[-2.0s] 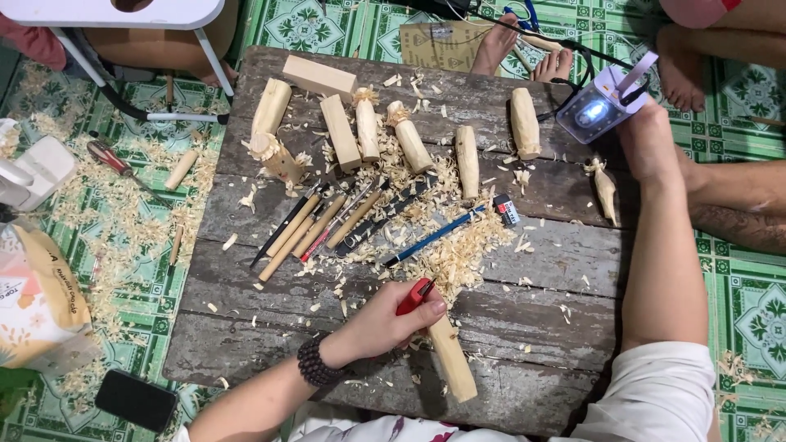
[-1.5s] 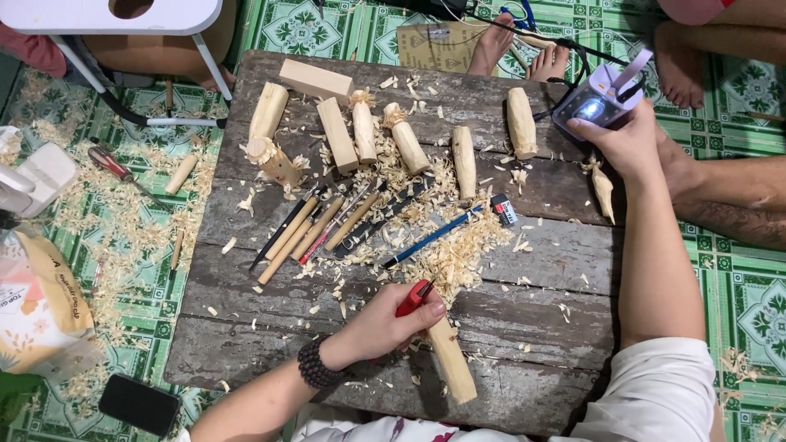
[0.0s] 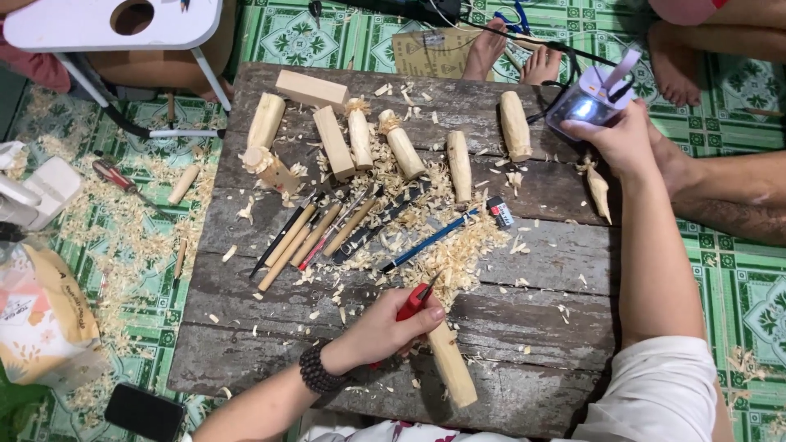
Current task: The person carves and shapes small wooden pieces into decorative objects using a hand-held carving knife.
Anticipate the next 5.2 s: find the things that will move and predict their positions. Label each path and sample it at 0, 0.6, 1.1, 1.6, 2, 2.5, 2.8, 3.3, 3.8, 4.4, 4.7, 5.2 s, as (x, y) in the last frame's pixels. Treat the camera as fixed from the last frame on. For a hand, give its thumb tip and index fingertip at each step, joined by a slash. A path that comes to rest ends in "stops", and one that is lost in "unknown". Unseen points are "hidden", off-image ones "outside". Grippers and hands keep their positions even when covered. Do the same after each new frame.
left hand: (440, 317)/(436, 326) (441, 322)/(441, 326) (442, 322)/(435, 323) (442, 323)/(435, 323) (444, 312)/(440, 317) (451, 311)/(446, 314) (449, 312)/(445, 315) stops

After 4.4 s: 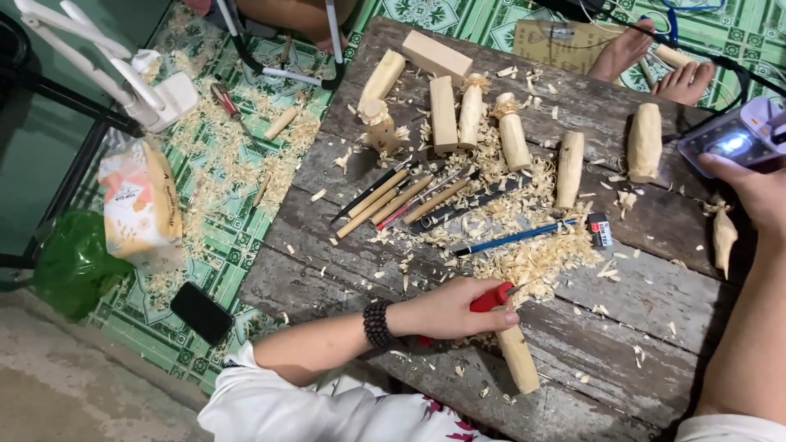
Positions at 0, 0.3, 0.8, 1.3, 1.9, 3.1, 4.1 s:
lilac lamp with blue light: (734, 139) (737, 140) (730, 131) (725, 128) (724, 125) (698, 136) (737, 131)
right hand: (709, 160)/(741, 131) (706, 164)/(738, 133) (700, 163)/(726, 128) (699, 157)/(720, 135) (694, 156)/(714, 132) (708, 156)/(722, 107) (778, 177)/outside

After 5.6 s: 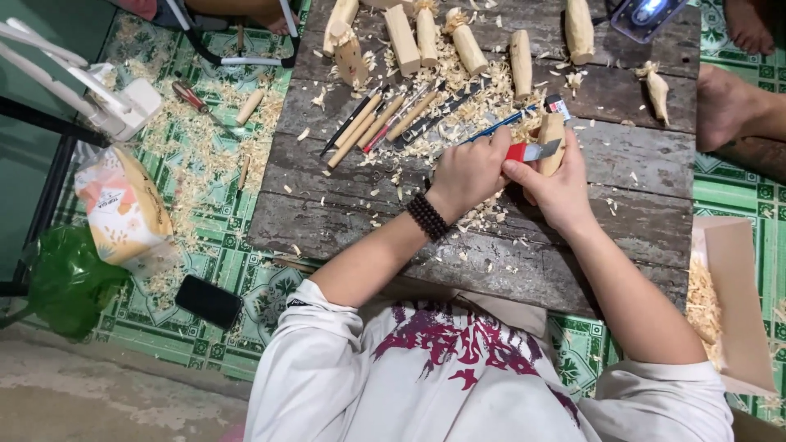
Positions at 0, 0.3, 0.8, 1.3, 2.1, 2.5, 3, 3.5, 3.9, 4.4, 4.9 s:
wooden piece with tapered tip: (551, 144) (552, 143) (548, 140) (544, 145) (548, 144) (550, 146) (545, 147) (565, 145) (575, 145) (579, 148) (585, 145)
left hand: (509, 158)/(497, 147) (505, 157)/(497, 143) (493, 162)/(492, 149) (500, 155)/(495, 141) (500, 162)/(492, 147) (502, 153)/(495, 142) (503, 143)/(494, 139) (517, 169)/(514, 120) (332, 78)/(318, 61) (497, 203)/(520, 260) (493, 135)/(449, 117)
right hand: (505, 162)/(537, 135) (514, 152)/(541, 134) (508, 159)/(540, 132) (515, 145)/(531, 143) (505, 166)/(541, 124) (506, 154)/(531, 129) (519, 163)/(536, 143) (536, 143)/(556, 130) (545, 147)/(565, 131) (546, 148)/(569, 135) (538, 144)/(569, 126)

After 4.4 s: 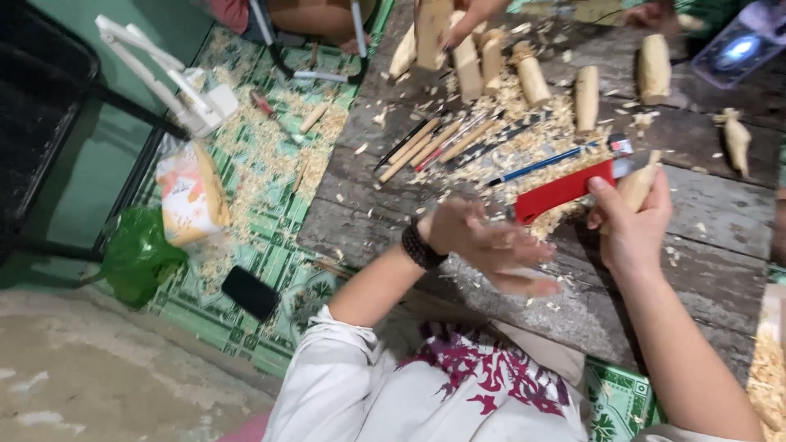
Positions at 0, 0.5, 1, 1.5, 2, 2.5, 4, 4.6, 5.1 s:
rounded wooden peg: (403, 53) (403, 53) (403, 53) (403, 53) (403, 53) (403, 53) (403, 53) (403, 53) (426, 34)
slim wooden figure with frilled top: (493, 63) (493, 63) (493, 63) (493, 63) (493, 63) (493, 63) (499, 86) (493, 92) (496, 103)
left hand: (542, 232)/(561, 291) (545, 166)/(503, 145) (578, 214)/(596, 144) (569, 191)/(581, 145) (526, 152)/(524, 141) (517, 101)/(512, 96) (494, 98)/(480, 89) (492, 97)/(472, 100) (428, 46)/(420, 28)
right hand: (600, 184)/(627, 173) (592, 179)/(628, 164) (599, 179)/(631, 160) (597, 180)/(638, 158) stops

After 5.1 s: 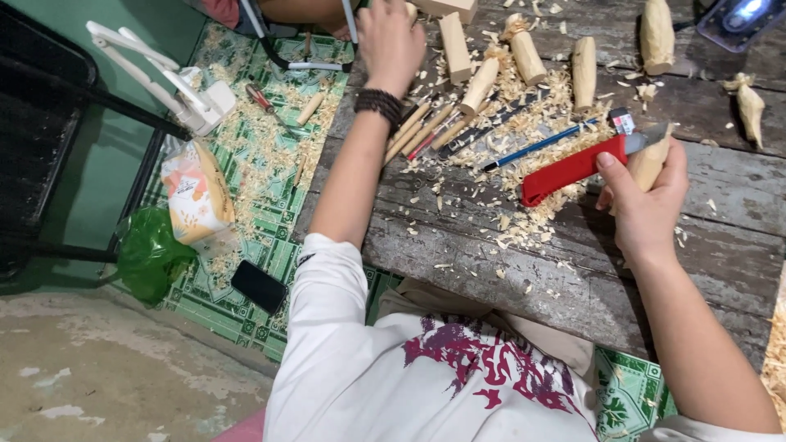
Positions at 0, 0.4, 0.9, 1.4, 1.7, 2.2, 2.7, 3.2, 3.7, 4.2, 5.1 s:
rounded wooden peg: (408, 12) (405, 19) (416, 31) (401, 58) (394, 60) stops
rectangular wooden block: (454, 47) (454, 47) (454, 47) (454, 47) (457, 24) (448, 38) (424, 19) (430, 45) (430, 39) stops
thick wooden figure with frilled collar: (526, 52) (526, 52) (526, 52) (526, 52) (526, 52) (526, 52) (526, 52) (526, 52) (526, 52) (523, 30) (533, 26)
left hand: (413, 25)/(404, 6) (390, 22)/(400, 36) (408, 47)/(403, 38) (396, 67)/(381, 49) (476, 40)/(452, 29) (435, 48)/(444, 45) (436, 51)/(416, 32) (437, 71)/(415, 56) (483, 63)/(479, 29) (542, 51)/(518, 56) (530, 35)/(523, 62)
right hand: (607, 158)/(640, 136) (613, 157)/(643, 136) (606, 158)/(636, 140) (606, 158)/(635, 136) (608, 160)/(639, 142) (598, 164)/(632, 138) (595, 166)/(629, 142) (596, 166)/(630, 143) (600, 162)/(631, 141) (597, 166)/(628, 140) (592, 153)/(630, 129)

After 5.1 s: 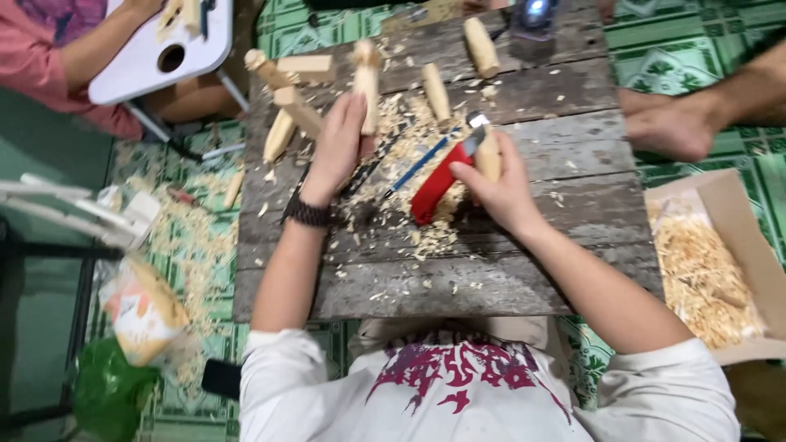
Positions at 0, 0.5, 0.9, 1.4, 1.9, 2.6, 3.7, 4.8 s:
thick wooden figure with frilled collar: (366, 88) (356, 105) (371, 120) (372, 132) (374, 143) stops
slender whittled wooden peg: (435, 93) (435, 93) (435, 93) (435, 93) (435, 84) (427, 94) hidden (412, 147)
thick barrel-shaped wooden piece: (480, 47) (480, 47) (480, 47) (480, 47) (480, 47) (480, 47) (480, 47) (436, 78)
left hand: (361, 98)/(371, 116) (369, 127)/(355, 119) (376, 143)/(358, 142) (386, 129)/(381, 126) (439, 94)/(428, 98) (433, 106)/(416, 79) (441, 110)/(421, 80) (416, 89)/(442, 51)

